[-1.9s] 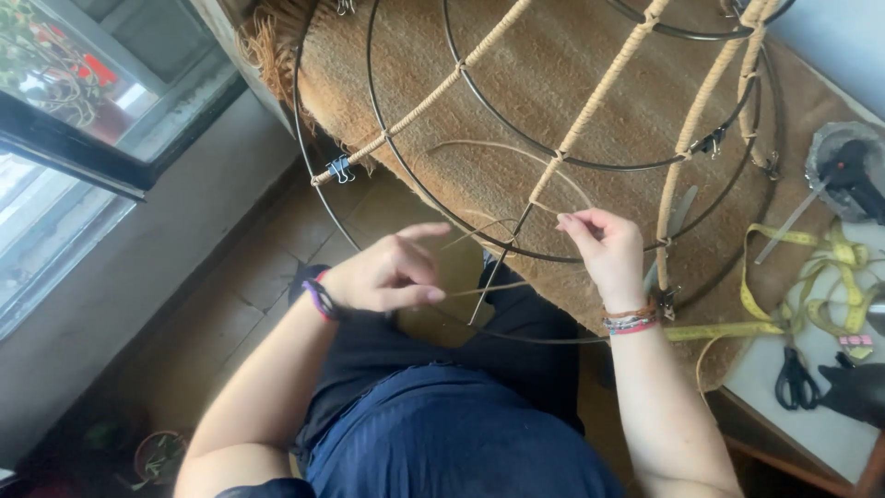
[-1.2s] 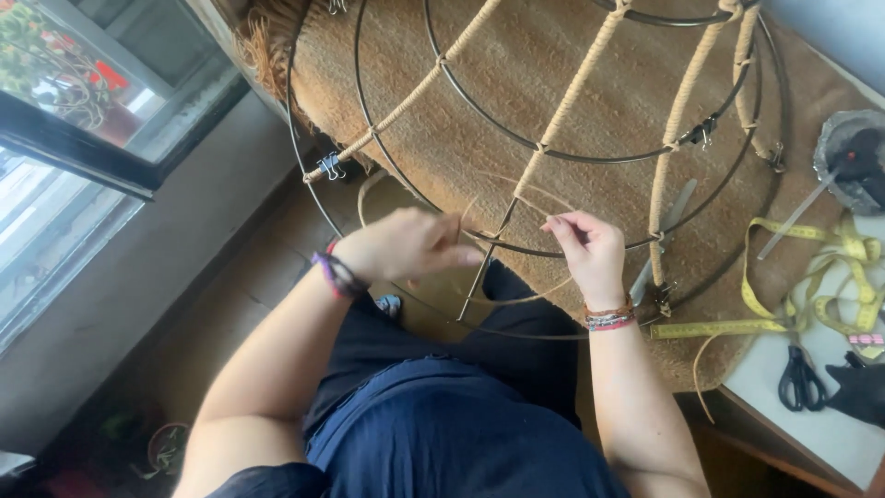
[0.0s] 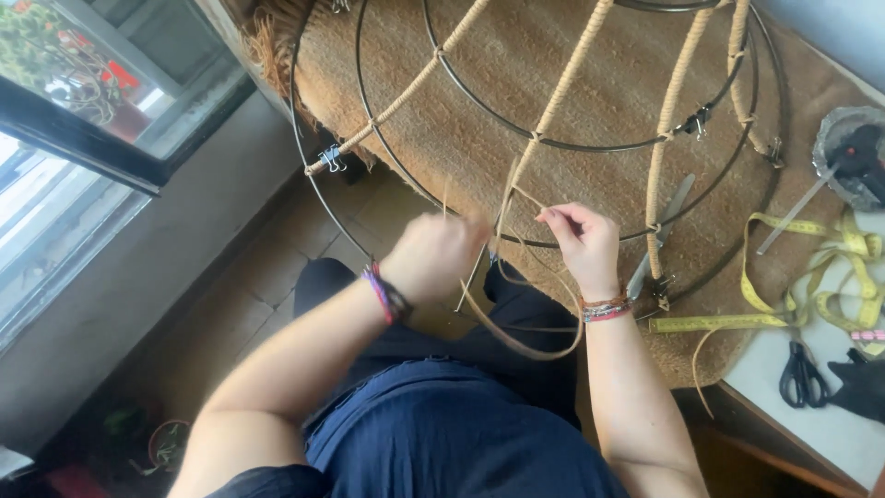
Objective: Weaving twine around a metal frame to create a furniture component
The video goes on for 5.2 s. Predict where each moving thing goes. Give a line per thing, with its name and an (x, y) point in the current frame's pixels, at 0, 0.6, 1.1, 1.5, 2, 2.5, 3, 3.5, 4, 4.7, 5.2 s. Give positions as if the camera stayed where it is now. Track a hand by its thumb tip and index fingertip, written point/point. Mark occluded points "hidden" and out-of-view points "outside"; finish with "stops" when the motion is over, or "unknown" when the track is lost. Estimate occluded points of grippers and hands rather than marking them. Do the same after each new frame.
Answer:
tan twine strand: (506, 228) (516, 239) (510, 235) (511, 235) (488, 198) (485, 223) (516, 241) (518, 239) (515, 199) (518, 198) (523, 236)
left hand: (483, 242)/(470, 247) (491, 165)/(493, 134) (503, 200)/(482, 195) (538, 297)/(530, 292) (470, 230)/(470, 194) (497, 214)/(489, 208) (536, 354)/(557, 271) (520, 191)/(528, 175) (543, 279)/(556, 262) (494, 207)/(490, 202) (523, 325)/(535, 294)
right hand: (546, 210)/(542, 220) (572, 203)/(571, 216) (528, 177)/(542, 162) (521, 200)/(506, 204) (523, 198)/(518, 199) (523, 198)/(514, 200) (520, 191)/(510, 194) (512, 179)/(524, 176) (533, 208)/(514, 207) (542, 205)/(530, 207) (542, 199)/(535, 200)

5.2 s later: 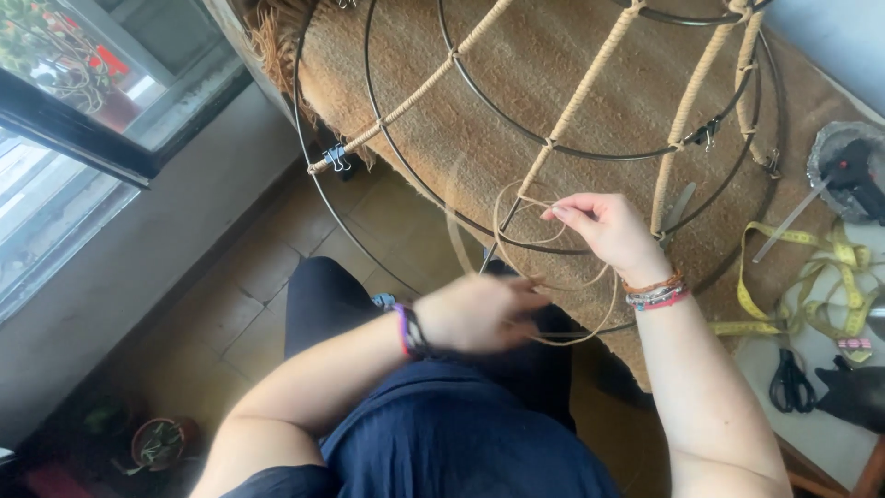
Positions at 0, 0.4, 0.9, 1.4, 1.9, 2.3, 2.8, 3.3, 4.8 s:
tan twine strand: (532, 243) (537, 246) (536, 224) (527, 214) (536, 215) (535, 218) (502, 240) (534, 247) (551, 194)
left hand: (533, 333)/(544, 302) (531, 206)/(527, 187) (533, 267)/(537, 261) (549, 277)/(555, 271) (511, 236)/(500, 228) (455, 172)/(454, 166) (376, 172)/(381, 148) (488, 261)/(479, 253) (532, 212)/(537, 188)
right hand: (552, 206)/(544, 207) (530, 194)/(548, 205) (565, 235)/(546, 232) (537, 239)/(539, 249) (553, 214)/(552, 220) (556, 213)/(551, 221) (561, 220)/(546, 219) (563, 213)/(559, 215) (558, 212)/(568, 236)

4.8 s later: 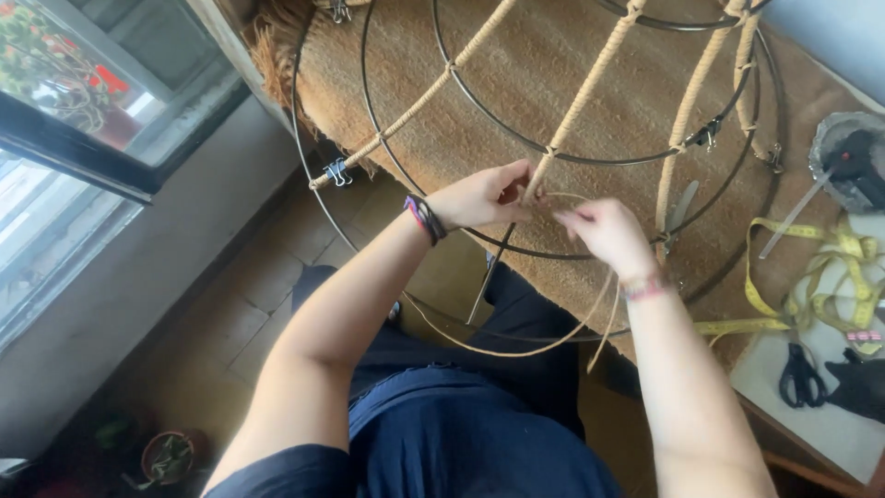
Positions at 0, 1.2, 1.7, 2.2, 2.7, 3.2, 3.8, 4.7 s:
tan twine strand: (553, 201) (465, 244) (506, 245) (538, 203) (477, 249) (526, 259) (533, 287) (519, 276)
left hand: (535, 220)/(539, 195) (285, 171)/(295, 196) (517, 224)/(531, 183) (509, 220)/(496, 222) (416, 224)/(392, 238) (432, 214)/(433, 197) (518, 223)/(500, 216) (327, 205)/(299, 175)
right hand: (560, 218)/(571, 241) (542, 220)/(541, 226) (566, 218)/(567, 237) (558, 203)/(566, 187) (535, 239)/(510, 231) (556, 240)/(536, 247) (528, 190)/(537, 184) (546, 227)/(551, 231)

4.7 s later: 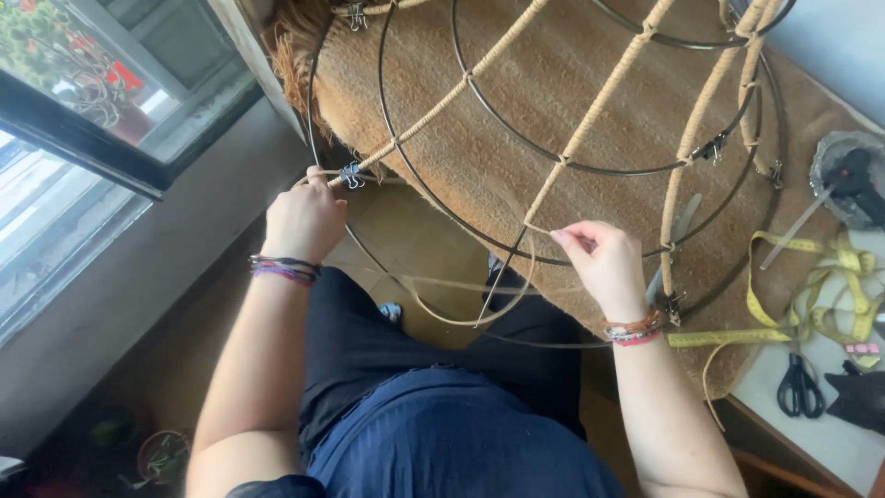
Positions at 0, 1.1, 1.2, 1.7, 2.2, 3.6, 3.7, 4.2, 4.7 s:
tan twine strand: (526, 277) (525, 239) (514, 251) (478, 284) (523, 287) (494, 307) (521, 320) (533, 293) (532, 243)
left hand: (338, 203)/(311, 173) (511, 315)/(485, 309) (467, 271)/(438, 275) (339, 180)/(316, 191) (524, 234)/(521, 205) (490, 234)/(496, 220) (518, 238)/(517, 215) (521, 236)/(528, 215) (529, 276)/(519, 266)
right hand: (554, 230)/(558, 233) (543, 263)/(526, 243) (542, 255)/(528, 248) (546, 238)/(540, 232) (546, 219)/(536, 221) (560, 242)/(558, 250) (562, 233)/(564, 250) (526, 207)/(539, 212) (554, 250)/(542, 252)

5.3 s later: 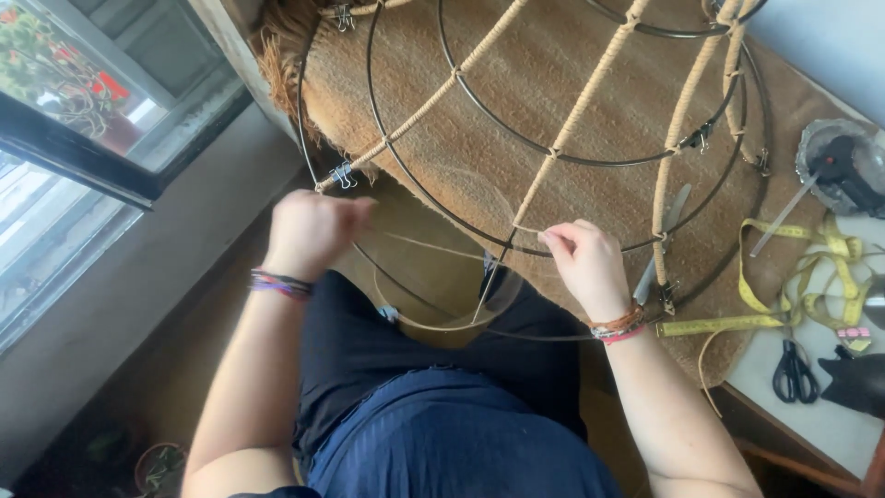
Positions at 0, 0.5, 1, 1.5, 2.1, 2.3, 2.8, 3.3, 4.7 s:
tan twine strand: (484, 259) (518, 224) (507, 350) (534, 256) (520, 292) (527, 243) (508, 347) (533, 295) (471, 317)
left hand: (370, 206)/(340, 231) (509, 232)/(503, 203) (494, 220)/(513, 208) (538, 280)/(532, 285) (389, 235)/(375, 240) (343, 211)/(322, 186) (503, 226)/(508, 214) (527, 273)/(526, 278) (495, 231)/(484, 227)
right hand: (541, 236)/(542, 238) (530, 216)/(527, 224) (514, 206)/(526, 217) (543, 249)/(521, 246) (559, 253)/(543, 255) (553, 251)/(556, 256) (517, 207)/(536, 222) (549, 267)/(529, 258) (549, 217)/(566, 206)

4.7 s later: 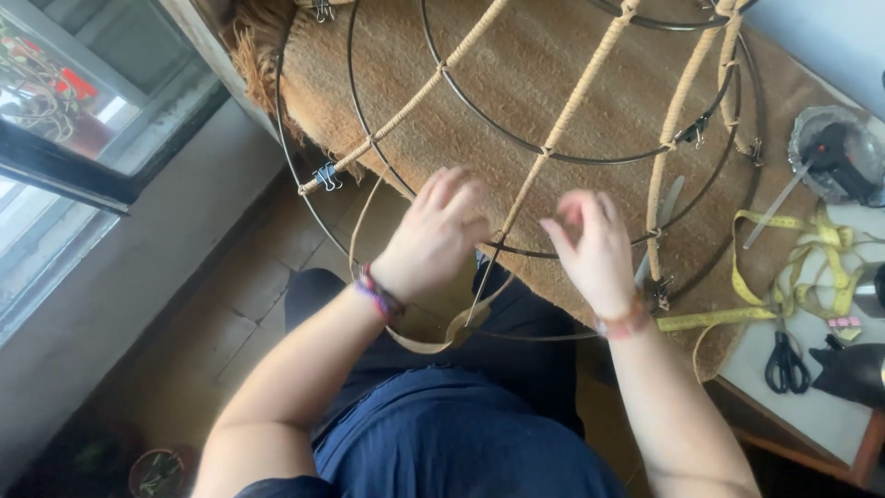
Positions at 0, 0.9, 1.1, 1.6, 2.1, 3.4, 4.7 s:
tan twine strand: (463, 325) (510, 233) (523, 239) (500, 318) (508, 280) (457, 303) (484, 349)
left hand: (486, 236)/(474, 232) (500, 259)/(489, 239) (498, 247)/(487, 216) (499, 224)/(500, 214) (508, 336)/(498, 334) (506, 233)/(495, 219) (506, 244)/(510, 215)
right hand: (541, 218)/(559, 207) (524, 236)/(512, 225) (550, 248)/(557, 263) (502, 189)/(497, 186) (535, 264)/(515, 250) (529, 192)/(524, 188) (548, 239)/(558, 253)

